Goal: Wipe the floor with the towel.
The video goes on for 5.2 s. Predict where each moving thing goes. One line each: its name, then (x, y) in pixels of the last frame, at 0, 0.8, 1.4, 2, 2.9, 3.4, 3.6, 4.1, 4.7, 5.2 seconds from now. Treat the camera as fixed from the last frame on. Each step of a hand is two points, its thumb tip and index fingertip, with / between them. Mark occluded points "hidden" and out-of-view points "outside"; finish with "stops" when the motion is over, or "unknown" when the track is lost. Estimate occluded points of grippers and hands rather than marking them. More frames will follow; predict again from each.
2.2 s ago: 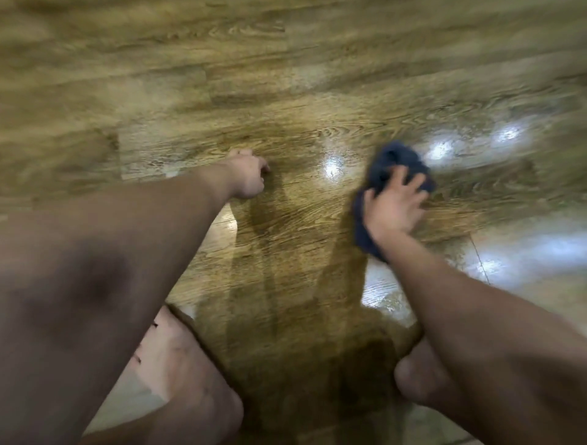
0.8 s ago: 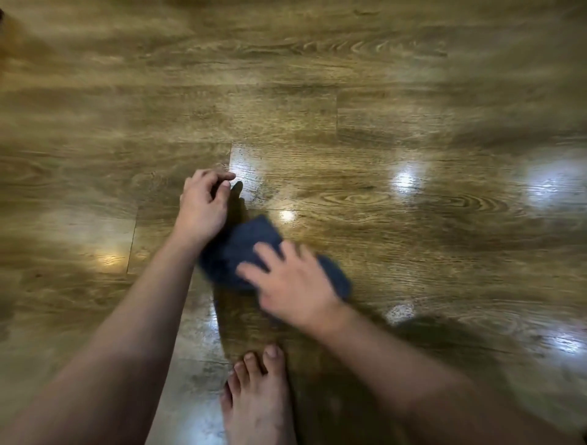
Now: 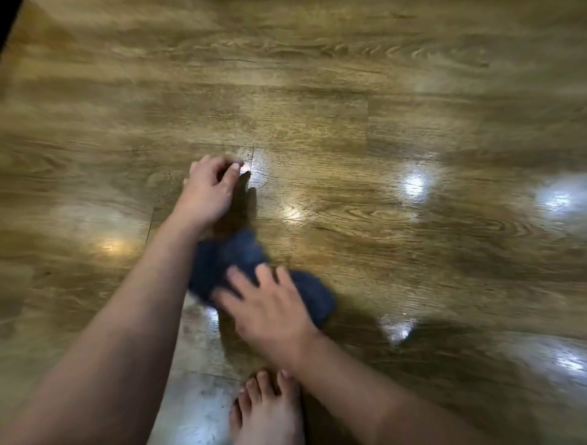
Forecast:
dark blue-gray towel: (257, 280) (265, 155) (205, 88) (135, 281) (149, 339) (100, 134) (105, 274) (63, 180) (36, 187) (12, 193)
left hand: (234, 163)/(241, 164) (131, 152)/(127, 146) (135, 156)/(107, 130) (44, 192)/(44, 191) (51, 225)/(23, 218) (34, 270)/outside (7, 276)/outside unknown
right hand: (236, 309)/(219, 293) (254, 177)/(258, 148) (215, 104)/(203, 72) (130, 302)/(124, 314) (125, 349)/(131, 355) (88, 157)/(74, 133) (97, 303)/(82, 299) (67, 199)/(40, 182) unknown

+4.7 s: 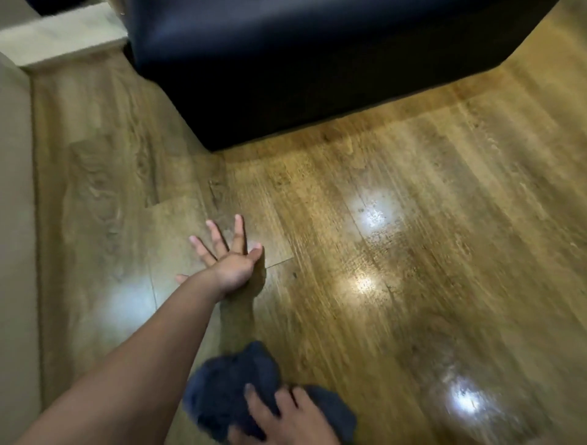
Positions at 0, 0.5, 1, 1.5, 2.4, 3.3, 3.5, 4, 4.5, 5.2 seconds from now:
dark blue-gray towel: (364, 221) (349, 207) (245, 360) (453, 295) outside outside outside outside hidden hidden
left hand: (262, 240)/(242, 214) (196, 273)/(154, 253) (176, 261)/(158, 252) (410, 260)/(404, 242) outside outside outside outside outside outside

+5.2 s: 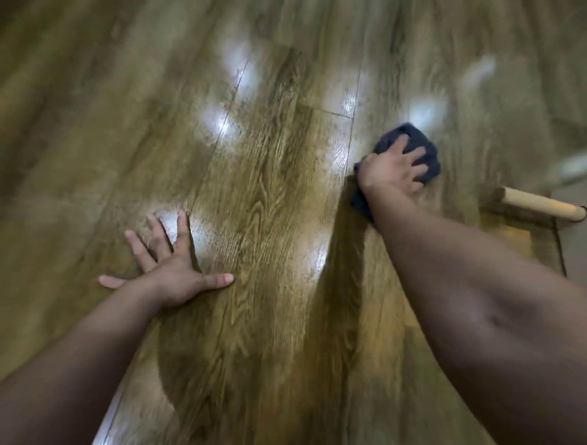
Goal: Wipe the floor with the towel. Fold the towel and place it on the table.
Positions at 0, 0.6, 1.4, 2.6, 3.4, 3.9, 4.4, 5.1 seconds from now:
dark blue-gray towel: (396, 167) (288, 146) (226, 155) hidden hidden hidden hidden hidden
left hand: (241, 281)/(186, 212) (244, 281)/(177, 210) (239, 281)/(169, 206) unknown
right hand: (375, 157)/(402, 139) (283, 156)/(289, 130) (215, 168)/(217, 138) unknown

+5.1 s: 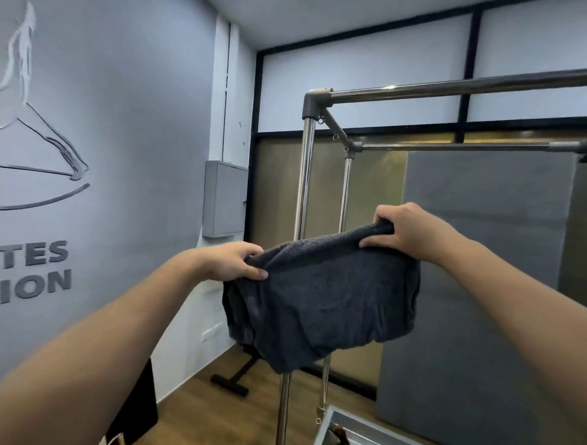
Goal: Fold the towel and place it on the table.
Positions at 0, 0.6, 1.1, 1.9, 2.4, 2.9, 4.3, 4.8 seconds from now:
dark blue-gray towel: (323, 295) (338, 262) (332, 281) (330, 268) (333, 306) (285, 321) (295, 329) (271, 338)
left hand: (267, 277)/(267, 273) (268, 215)/(271, 226) (260, 258)/(250, 254) (261, 207)/(257, 225) (265, 250)/(266, 263) (309, 231)/(308, 251) (236, 248)/(239, 239) (228, 249)/(214, 243)
right hand: (360, 244)/(384, 233) (390, 224)/(406, 228) (389, 234)/(406, 240) (407, 217)/(415, 236) (401, 250)/(407, 268) (297, 284)/(312, 270) (357, 244)/(343, 236) (356, 265)/(372, 276)

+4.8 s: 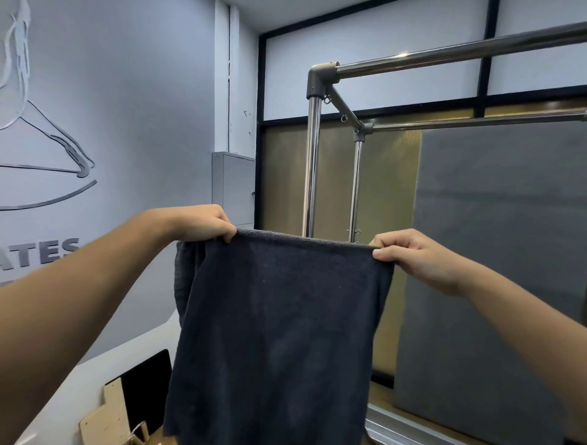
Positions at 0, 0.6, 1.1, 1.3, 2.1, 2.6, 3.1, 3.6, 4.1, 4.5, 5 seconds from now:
dark blue-gray towel: (278, 338) (284, 335) (293, 338) (300, 347) (308, 344) (304, 349) (337, 307) (347, 348) (338, 331) (333, 350) (337, 318)
left hand: (228, 242)/(212, 235) (221, 245)/(237, 259) (224, 239)/(251, 259) (226, 248)/(249, 254) (254, 239)/(248, 232) (252, 245)/(246, 240) (277, 226)/(261, 214) (279, 238)/(272, 227) (268, 243)/(268, 247) (255, 238)/(255, 245) (265, 238)/(261, 234)
right hand: (371, 255)/(389, 266) (370, 259)/(384, 268) (384, 270)/(396, 266) (383, 262)/(401, 279) (395, 272)/(405, 277) (390, 259)/(414, 269) (421, 231)/(444, 222) (429, 238)/(454, 240) (421, 258)/(425, 262) (415, 269)/(424, 281) (420, 250)/(432, 256)

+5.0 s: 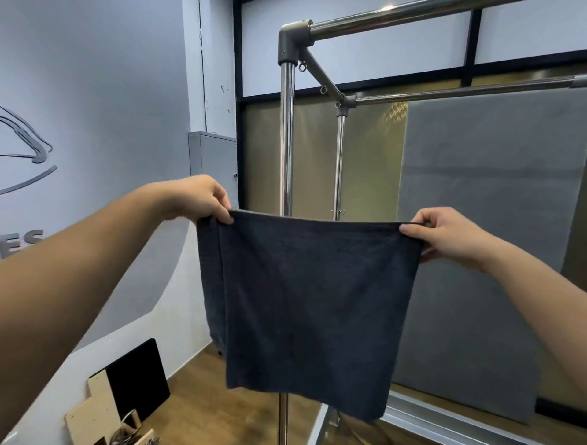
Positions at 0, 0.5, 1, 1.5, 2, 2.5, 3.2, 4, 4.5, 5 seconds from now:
dark blue-gray towel: (310, 307) (328, 391) (311, 363) (297, 360) (293, 342) (285, 345) (280, 408) (252, 301) (239, 292) (192, 302)
left hand: (229, 223)/(224, 219) (308, 296)/(300, 297) (323, 266)/(317, 273) (292, 251)/(306, 251) (253, 243)/(263, 251) (286, 279)/(284, 282) (256, 360)/(242, 335) (208, 262)/(221, 239) (194, 241)/(192, 244) (153, 255)/(159, 254)
right hand: (400, 230)/(412, 236) (329, 294)/(341, 297) (332, 271)/(317, 280) (316, 301)/(319, 303) (330, 252)/(355, 264) (314, 293)/(314, 298) (307, 356)/(316, 348) (303, 255)/(303, 223) (288, 226)/(285, 228) (221, 271)/(224, 275)

